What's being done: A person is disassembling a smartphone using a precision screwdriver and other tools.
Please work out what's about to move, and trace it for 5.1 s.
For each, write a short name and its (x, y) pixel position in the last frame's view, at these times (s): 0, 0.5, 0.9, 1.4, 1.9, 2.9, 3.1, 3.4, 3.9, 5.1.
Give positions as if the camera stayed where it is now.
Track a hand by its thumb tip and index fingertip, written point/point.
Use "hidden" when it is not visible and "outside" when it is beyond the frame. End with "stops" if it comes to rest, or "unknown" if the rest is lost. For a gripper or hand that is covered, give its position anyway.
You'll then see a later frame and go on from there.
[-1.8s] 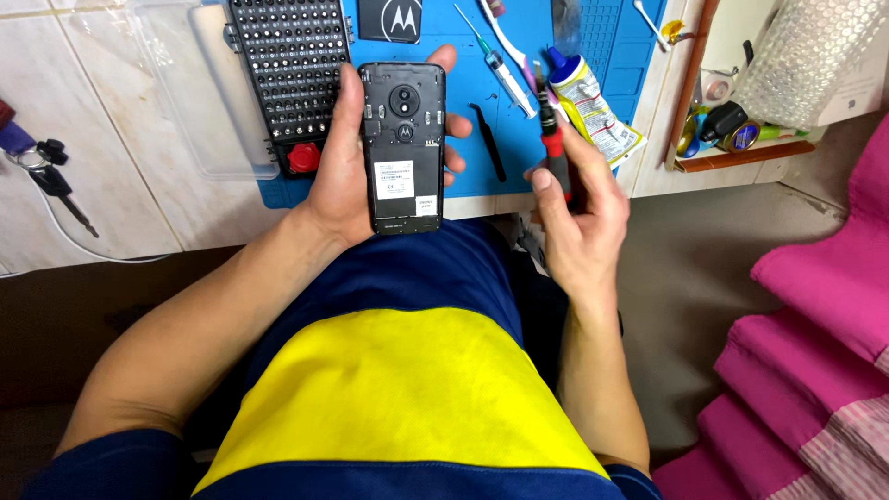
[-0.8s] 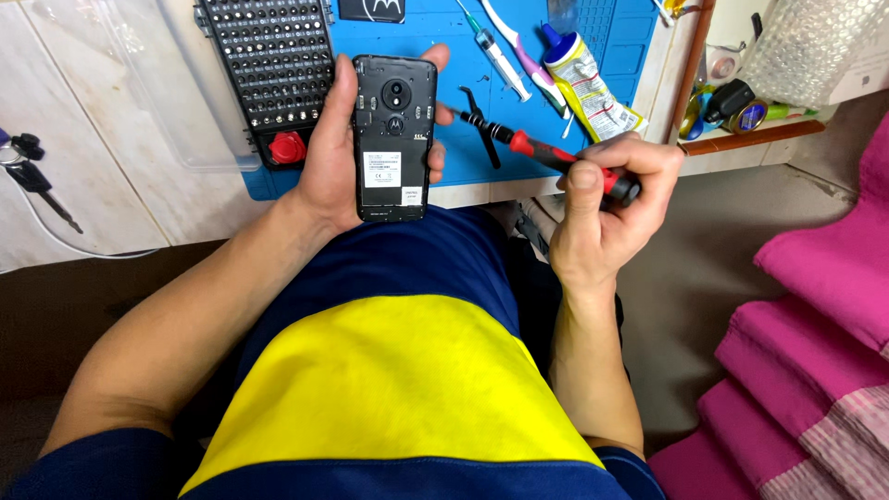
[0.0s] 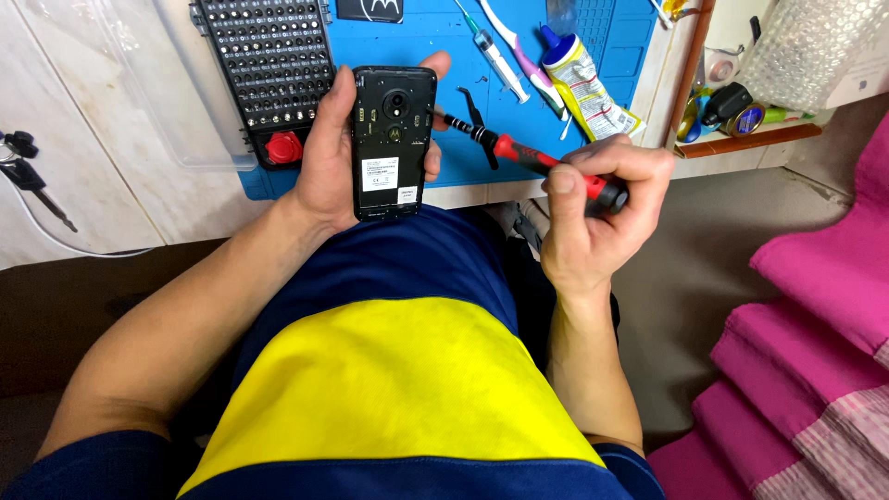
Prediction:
black smartphone with back cover off: (392, 144) (389, 140) (390, 140) (391, 141) (393, 142) (399, 149) (399, 149) (401, 149) (425, 111) (413, 118)
red and black precision screwdriver: (531, 158) (496, 155) (495, 154) (496, 152) (501, 144) (494, 148) (502, 146) (483, 152) (506, 119) (405, 98)
left hand: (342, 74)/(444, 64) (343, 65)/(437, 54) (351, 70)/(437, 53) (351, 70)/(437, 55) (357, 77)/(433, 56) (369, 86)/(438, 74) (366, 83)/(439, 70) (374, 81)/(442, 75) (407, 75)/(407, 21) (389, 117)/(412, 108)
right hand: (569, 165)/(590, 174) (523, 156)/(547, 164) (522, 153)/(545, 159) (525, 149)/(549, 159) (540, 146)/(554, 148) (523, 157)/(544, 134) (491, 176)/(533, 130) (503, 165)/(517, 141) (516, 120)/(547, 112) (392, 105)/(423, 103)

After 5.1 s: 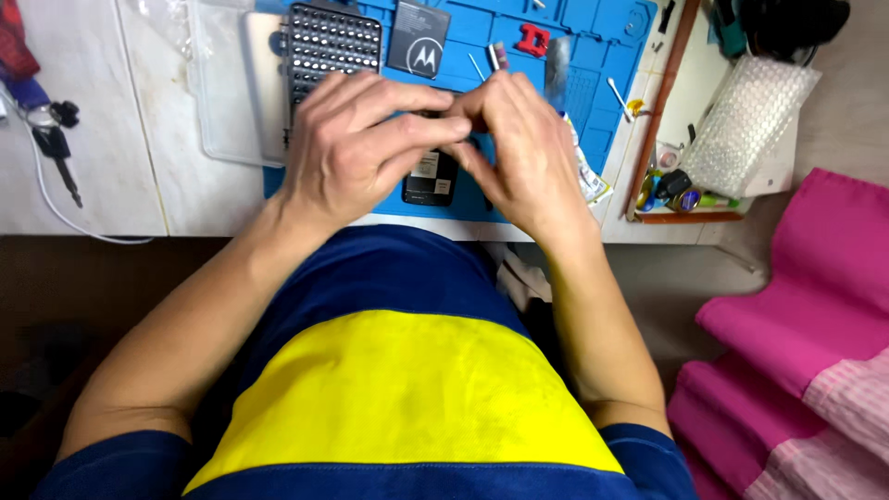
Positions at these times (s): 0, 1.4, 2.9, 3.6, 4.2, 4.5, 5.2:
red and black precision screwdriver: (458, 114) (454, 129) (448, 132) (444, 125) (462, 133) (469, 135) (457, 133)
left hand: (446, 124)/(467, 119) (425, 118)/(488, 125) (429, 111)/(474, 112) (460, 130)/(423, 122) (468, 137)/(444, 139) (454, 131)/(452, 139) (467, 140)/(448, 137)
right hand: (443, 120)/(469, 122) (459, 130)/(458, 112) (451, 129)/(472, 113) (506, 200)/(501, 195) (489, 179)/(494, 188) stops

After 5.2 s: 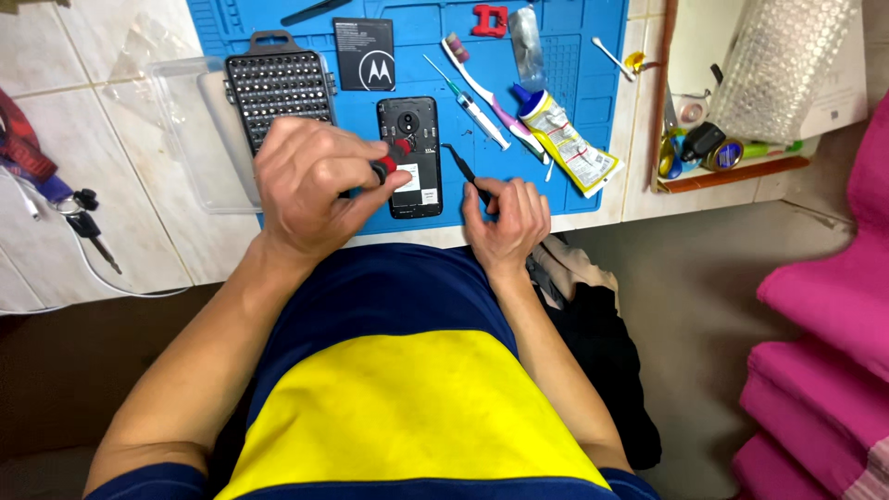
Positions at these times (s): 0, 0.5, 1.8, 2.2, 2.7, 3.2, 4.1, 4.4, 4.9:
red and black precision screwdriver: (390, 160) (408, 158) (389, 158) (368, 149) (338, 155) (328, 162) stops
black curved tweezers: (465, 172) (465, 172) (465, 172) (466, 173) (467, 162) (451, 152) (444, 154) (443, 155) (461, 147)
left hand: (406, 163)/(378, 168) (422, 188)/(386, 171) (403, 166)/(358, 166) (381, 152)/(330, 157) (343, 154)/(293, 160) (340, 163)/(293, 168) stops
right hand: (469, 180)/(477, 187) (474, 178)/(478, 189) (472, 178)/(477, 184) (463, 179)/(477, 171) (474, 172)/(483, 173) (457, 160)/(457, 148) (454, 161)/(458, 156) (454, 161)/(457, 157) (470, 155)/(470, 152)

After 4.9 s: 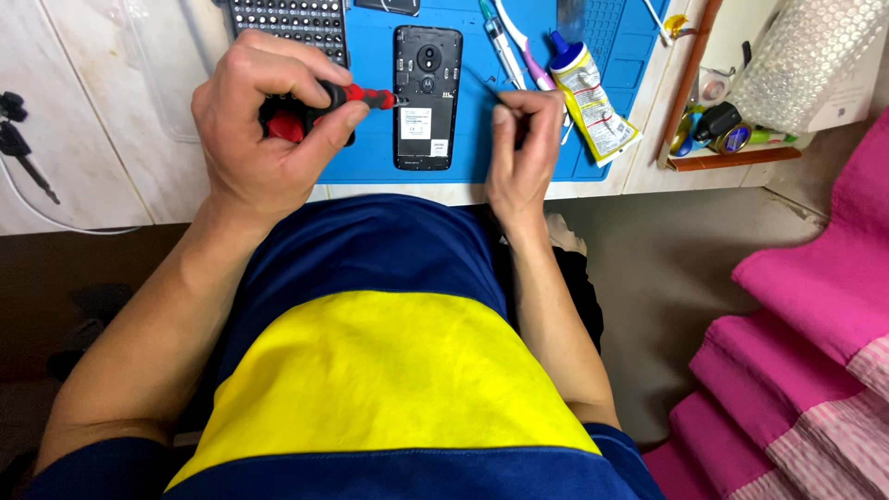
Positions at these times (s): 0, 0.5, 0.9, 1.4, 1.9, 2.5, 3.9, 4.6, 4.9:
red and black precision screwdriver: (356, 94) (363, 94) (360, 92) (359, 88) (405, 135) (544, 125) (535, 110) stops
black curved tweezers: (497, 97) (581, 37) (584, 31) (534, 92) (515, 110) stops
left hand: (369, 97)/(313, 94) (365, 96)/(311, 92) (367, 92)/(309, 89) (363, 87)/(307, 85) (419, 138)/(395, 167) (408, 139)/(423, 100) (409, 141)/(441, 84) stops
right hand: (502, 107)/(501, 103) (580, 46)/(579, 37) (582, 39)/(583, 28) (544, 104)/(549, 104) (474, 150)/(510, 135) (546, 134)/(601, 128) (545, 116)/(605, 125) stops

